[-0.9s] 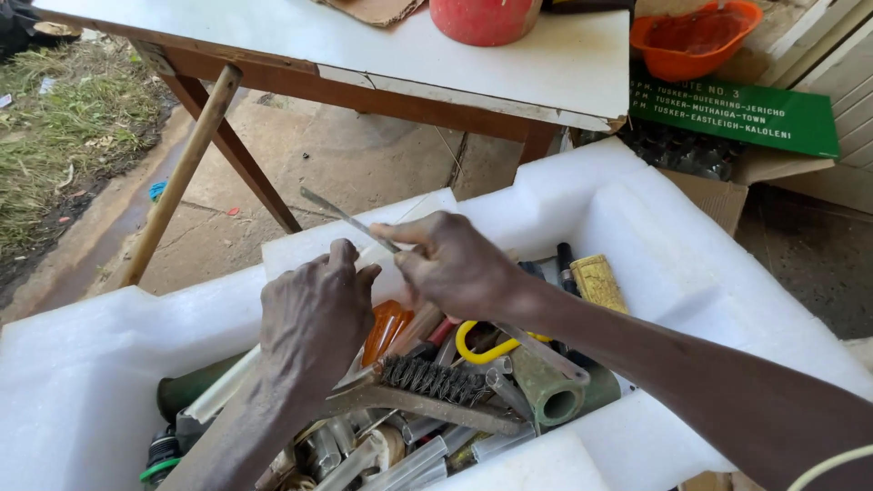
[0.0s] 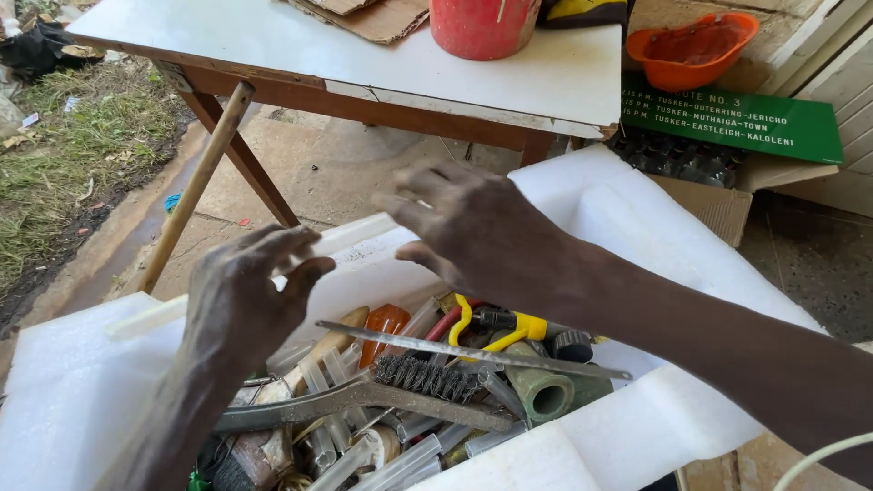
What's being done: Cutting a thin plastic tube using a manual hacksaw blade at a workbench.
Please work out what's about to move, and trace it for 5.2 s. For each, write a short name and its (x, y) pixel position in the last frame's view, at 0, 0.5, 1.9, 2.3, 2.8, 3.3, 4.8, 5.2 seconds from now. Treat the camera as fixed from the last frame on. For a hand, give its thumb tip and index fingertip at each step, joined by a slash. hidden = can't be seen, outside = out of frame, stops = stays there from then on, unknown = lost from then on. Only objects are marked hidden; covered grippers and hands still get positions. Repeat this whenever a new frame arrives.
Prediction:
thin metal hacksaw blade: (473, 352) (473, 352) (473, 352) (473, 352) (473, 352) (435, 303) (435, 259) (425, 253)
long translucent plastic tube: (255, 271) (295, 303) (350, 338) (356, 336) (309, 283) (281, 279) (347, 307) (350, 285)
left hand: (331, 261)/(323, 239) (372, 292)/(380, 260) (416, 318)/(413, 333) (399, 332)/(397, 307) (342, 273)/(336, 246) (304, 255)/(301, 234) (368, 261)/(362, 267) (380, 267)/(367, 263)
right hand: (406, 260)/(381, 201) (397, 286)/(415, 261) (416, 323)/(443, 323) (394, 322)/(431, 317) (408, 298)/(433, 297) (455, 304)/(450, 316) (432, 267)/(401, 245) (410, 262)/(396, 239)

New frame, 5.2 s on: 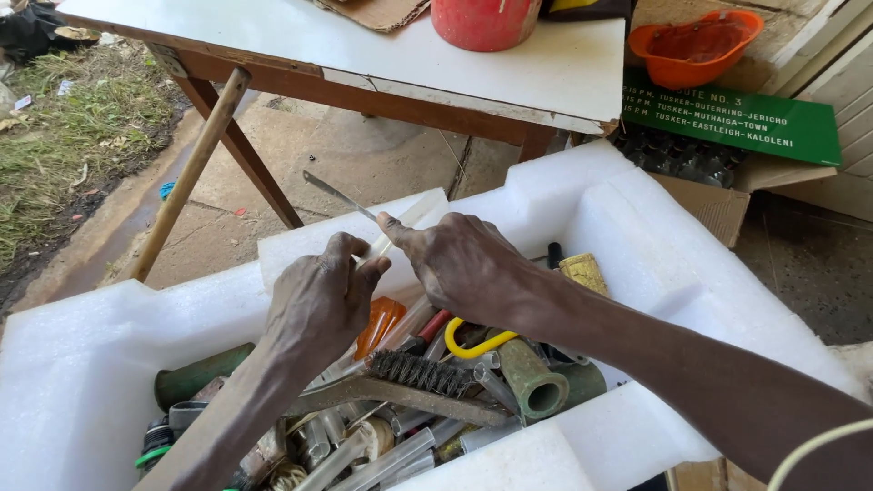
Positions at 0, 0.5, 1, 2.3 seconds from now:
thin metal hacksaw blade: (426, 250) (391, 272) (435, 308) hidden
long translucent plastic tube: (348, 280) (205, 245) (301, 301) (310, 351)
left hand: (379, 263)/(366, 258) (238, 214)/(231, 224) (360, 265)/(340, 311) (379, 322)/(368, 358)
right hand: (410, 259)/(396, 234) (417, 292)/(402, 273) (396, 266)/(398, 234) (428, 324)/(419, 312)

